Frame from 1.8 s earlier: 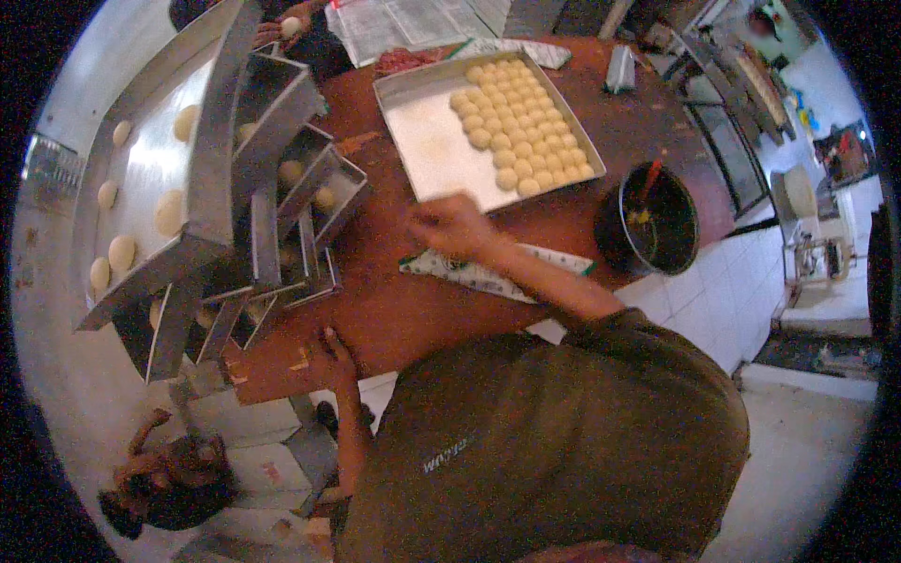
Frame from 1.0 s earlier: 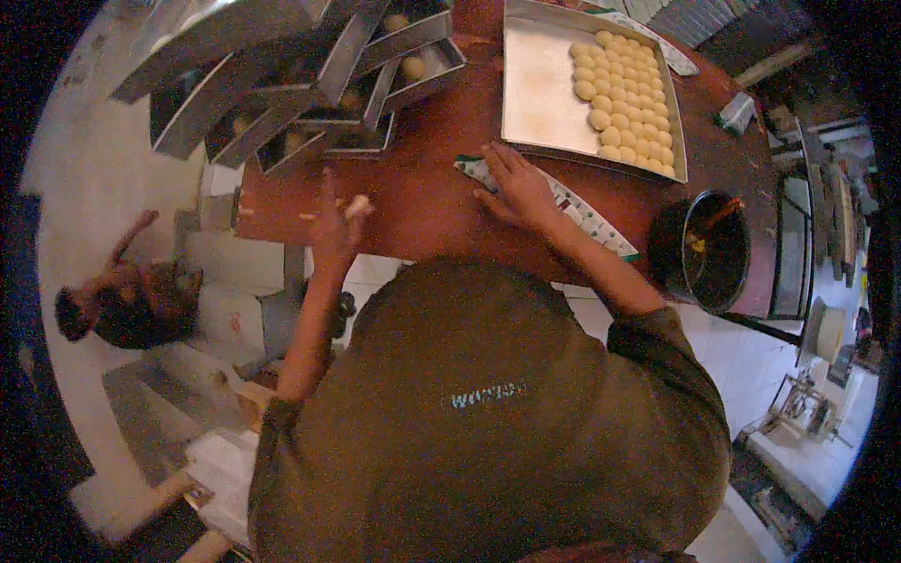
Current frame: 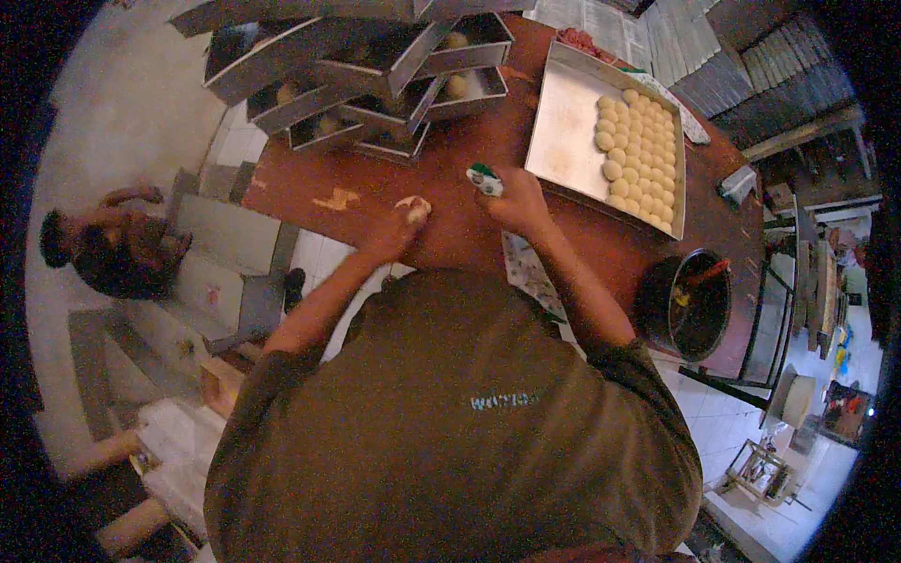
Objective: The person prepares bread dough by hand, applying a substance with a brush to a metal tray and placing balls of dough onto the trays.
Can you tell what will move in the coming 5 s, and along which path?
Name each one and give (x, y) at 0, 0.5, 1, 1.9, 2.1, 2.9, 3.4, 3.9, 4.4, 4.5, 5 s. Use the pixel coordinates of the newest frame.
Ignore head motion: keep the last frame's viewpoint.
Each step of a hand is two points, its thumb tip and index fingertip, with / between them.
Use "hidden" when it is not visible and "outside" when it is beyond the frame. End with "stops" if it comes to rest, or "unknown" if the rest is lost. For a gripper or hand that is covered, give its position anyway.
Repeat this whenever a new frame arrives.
white and green piping bag: (518, 239) (523, 229) (524, 226) (552, 223) stops
pale dough ball: (415, 208) (449, 177) (435, 180) (427, 192) (436, 196) (457, 218) (441, 184) (411, 221) (435, 229) (425, 205) (432, 223)
left hand: (420, 210)/(419, 193) (413, 162)/(451, 159) (387, 170)/(430, 161) (426, 203)/(426, 182) (419, 193)/(434, 173) (452, 216)/(452, 195) (445, 195)/(435, 174) (404, 228)/(393, 199) (357, 193)/(343, 185) (358, 193)/(345, 187) (350, 196)/(337, 186)
right hand: (477, 192)/(485, 182) (487, 191)/(491, 178) (484, 198)/(491, 176) (442, 198)/(442, 181) (452, 205)/(446, 183) (478, 220)/(477, 209) (453, 195)/(445, 181) (399, 234)/(397, 206) (410, 228)/(415, 215) (415, 217)/(419, 205) (422, 232)/(418, 219)

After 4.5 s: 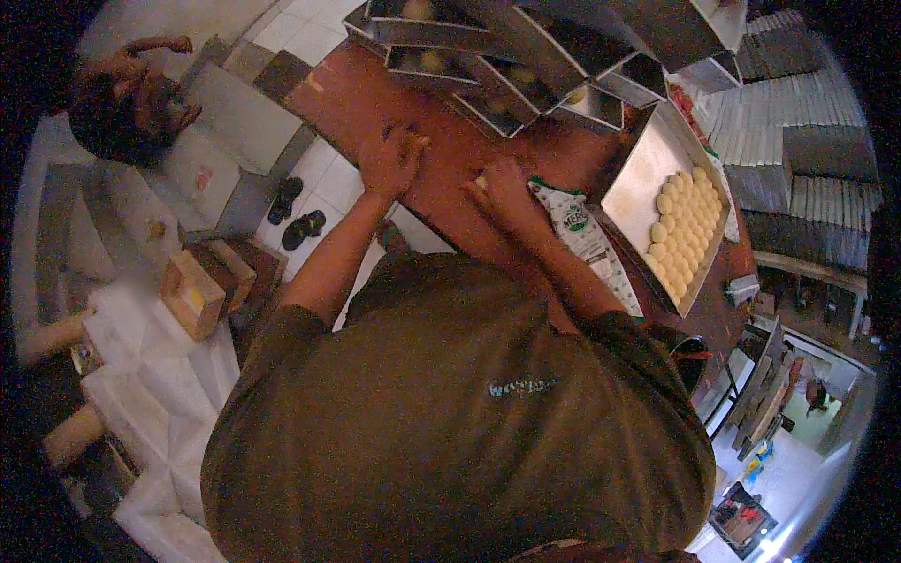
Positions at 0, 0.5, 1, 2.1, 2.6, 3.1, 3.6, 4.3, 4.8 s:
white and green piping bag: (584, 239) (584, 239) (584, 239) (584, 239) (584, 239) (584, 239) (558, 253) (561, 250) (580, 249)
pale dough ball: (481, 183) (491, 209) (503, 246) outside hidden hidden hidden hidden hidden
pale dough ball: hidden hidden hidden hidden (589, 148) (419, 175) (433, 139) (522, 177) (508, 182)
left hand: (424, 143)/(410, 130) (415, 144)/(404, 126) (430, 152)/(409, 125) (432, 146)/(410, 117) (464, 159)/(460, 152) (429, 178)/(427, 151) (443, 155)/(444, 142) (490, 136)/(530, 157) (442, 140)/(519, 165)
right hand: (474, 195)/(481, 184) (474, 212)/(475, 197) (519, 252)/(497, 237) (628, 191)/(628, 185) (595, 176)/(603, 155) (542, 211)/(565, 182) (535, 203)/(556, 196) (534, 193)/(550, 180) (533, 201)/(548, 194)

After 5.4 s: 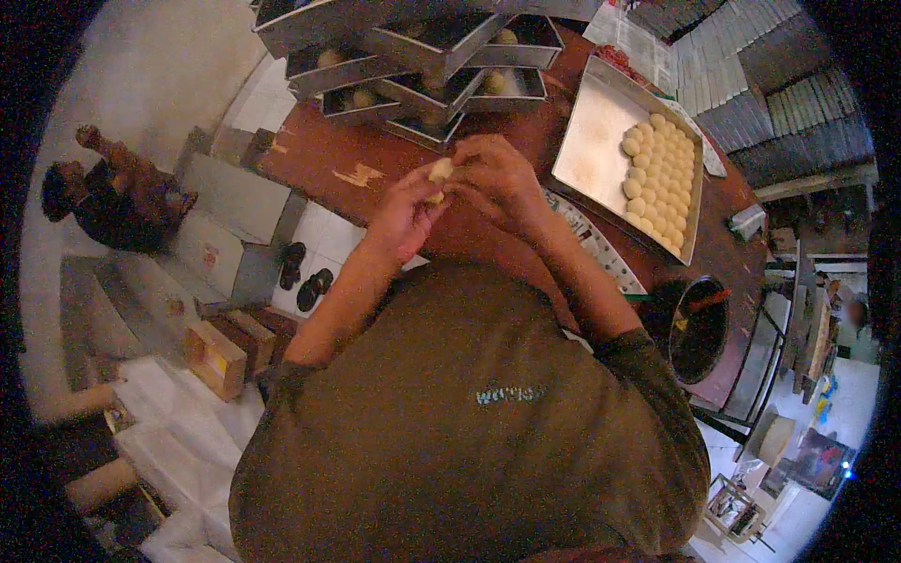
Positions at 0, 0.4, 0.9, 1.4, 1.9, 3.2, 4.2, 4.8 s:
red-handled pastry brush: (700, 307) (700, 307) (700, 307) (700, 307) (700, 307) (700, 307) (684, 312) (756, 14)
pale dough ball: (441, 176) (445, 184) (475, 185) (464, 204) (445, 196) hidden (457, 207) (457, 207)
left hand: (435, 180)/(447, 163) (443, 185)/(444, 172) (461, 180)/(479, 171) (451, 198)/(457, 178) (482, 191)/(482, 184) (397, 175)/(387, 175) (350, 162)/(345, 157) (129, 16)/outside
right hand: (464, 188)/(455, 168) (452, 196)/(450, 174) (488, 203)/(489, 175) (483, 210)/(482, 197) (472, 219)/(470, 197) (457, 223)/(458, 210) (697, 311)/(699, 312) (781, 23)/(773, 16)

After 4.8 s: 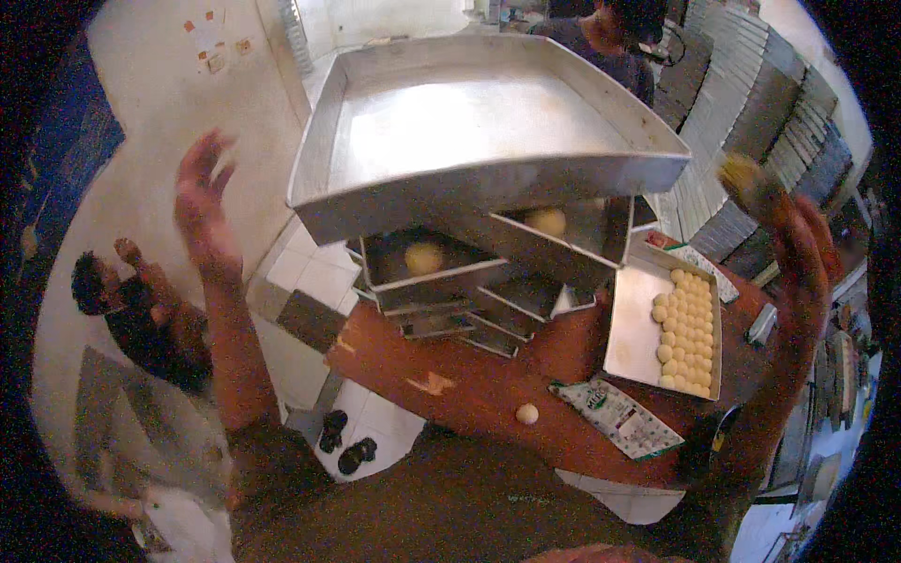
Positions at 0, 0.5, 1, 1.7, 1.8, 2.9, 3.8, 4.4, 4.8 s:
red-handled pastry brush: (771, 208) (562, 66) (518, 17) (535, 67) (539, 63) hidden (705, 471) stops
metal baking tray: (479, 134) (515, 168) (495, 170) (489, 175) (490, 174) (464, 122) (335, 124) stops
pale dough ball: (527, 414) (527, 414) (527, 414) (527, 414) (527, 414) (527, 414) (527, 414) (449, 190) hidden
left hand: (206, 191)/(225, 156) (345, 131)/(348, 143) (347, 139)/(347, 147) (339, 137)/(338, 151) (334, 138)/(336, 152) (344, 231)/(343, 202) (443, 388)/(423, 357) (456, 397)/(429, 368) (444, 398)/(419, 365)
right hand: (793, 223)/(785, 202) (580, 78)/(581, 73) (509, 44)/(526, 36) (543, 86)/(545, 80) (537, 88)/(540, 82) (831, 196)/(838, 238) (550, 427)/(551, 416) (436, 209)/(426, 163) (521, 360)/(521, 347)

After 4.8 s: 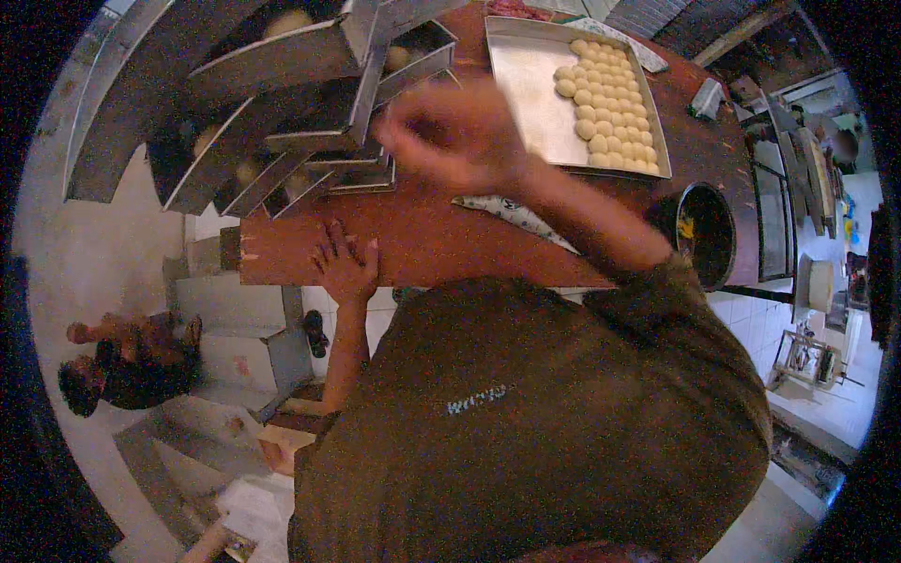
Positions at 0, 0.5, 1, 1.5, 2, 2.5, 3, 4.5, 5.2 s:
white and green piping bag: (518, 218) (531, 230) (525, 200) (506, 225) (504, 230) (501, 234) (548, 213) (537, 199) (532, 214)
left hand: (374, 243)/(333, 223) (444, 240)/(421, 209) (470, 243)/(464, 236) (446, 264)/(436, 266) (439, 287)/(438, 271) (435, 289)/(435, 283) (619, 286)/(607, 274) (376, 231)/(364, 213) (409, 240)/(397, 219)
right hand: (383, 146)/(386, 135) (478, 179)/(476, 162) (608, 142)/(610, 143) (439, 254)/(441, 216) (485, 240)/(481, 199) (487, 246)/(473, 203) (470, 221)/(454, 223) (466, 189)/(485, 137) (485, 198)/(487, 176)

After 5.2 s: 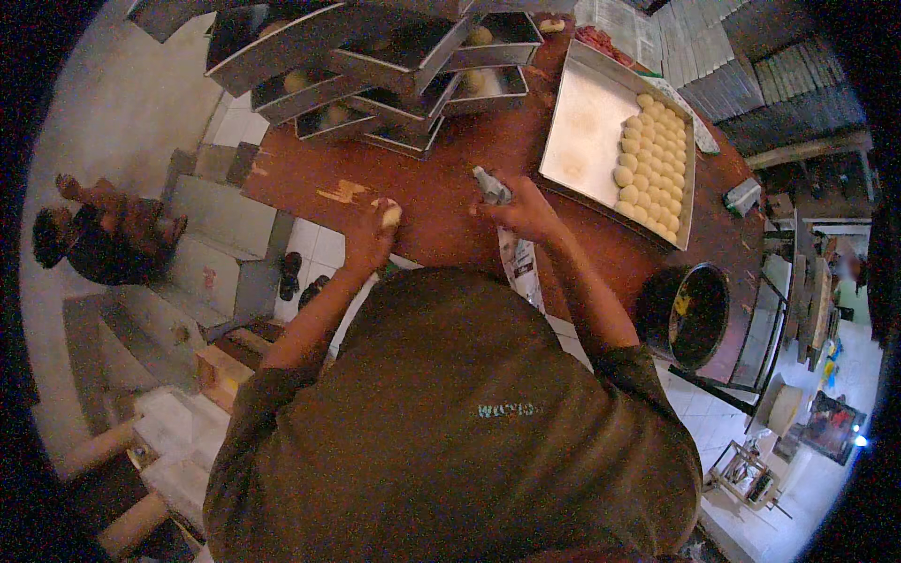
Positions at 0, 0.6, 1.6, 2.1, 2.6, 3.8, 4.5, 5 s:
white and green piping bag: (512, 239) (541, 231) (545, 224) stops
pale dough ball: (390, 215) (466, 188) (427, 195) (440, 205) (448, 194) hidden (506, 15) outside
left hand: (392, 222)/(388, 198) (388, 150)/(478, 164) (423, 200)/(434, 178) (412, 198)/(424, 179) (446, 201)/(453, 179) (362, 184)/(345, 168) (361, 196)/(350, 193) (367, 191)/(356, 185)
right hand: (472, 207)/(483, 187) (506, 203)/(515, 179) (445, 202)/(439, 171) (462, 214)/(460, 204) (465, 206)/(460, 188) (437, 212)/(444, 200) (523, 44)/outside outside

